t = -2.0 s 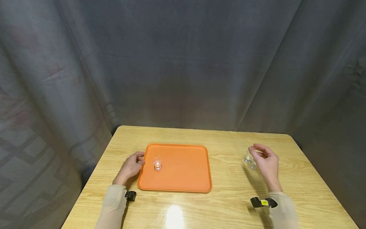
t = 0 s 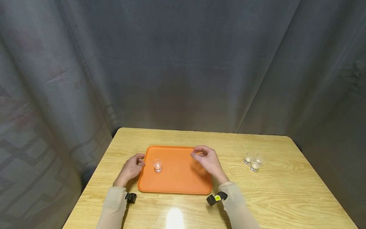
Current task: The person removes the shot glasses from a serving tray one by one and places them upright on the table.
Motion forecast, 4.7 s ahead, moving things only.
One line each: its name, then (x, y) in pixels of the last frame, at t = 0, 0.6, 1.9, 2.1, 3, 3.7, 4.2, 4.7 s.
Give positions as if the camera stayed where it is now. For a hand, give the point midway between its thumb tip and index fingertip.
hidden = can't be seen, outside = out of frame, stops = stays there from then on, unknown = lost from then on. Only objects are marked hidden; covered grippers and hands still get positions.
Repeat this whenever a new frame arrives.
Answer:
clear shot glass: (158, 166) (158, 166) (158, 166) (158, 166) (159, 165) (173, 161) (183, 158) (192, 157)
right hand: (194, 153) (184, 155) (158, 164) (158, 165) (159, 163) (174, 157) (185, 155) (195, 154)

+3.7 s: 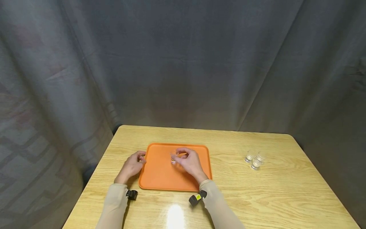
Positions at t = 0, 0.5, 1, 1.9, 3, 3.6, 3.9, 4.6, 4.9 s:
clear shot glass: (174, 158) (184, 156) (192, 155) (212, 153) (238, 159) (242, 161) (243, 161) (245, 161) (246, 161)
right hand: (174, 155) (186, 153) (195, 152) (217, 151) (244, 156) (247, 158) (248, 159) (251, 160) (260, 160)

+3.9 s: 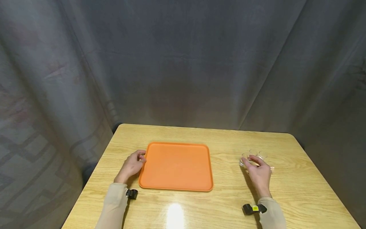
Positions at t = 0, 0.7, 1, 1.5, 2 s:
clear shot glass: (272, 169) (272, 169) (269, 169) (267, 170) (263, 171)
right hand: (249, 158) (252, 160) (261, 159) (281, 167) (275, 167)

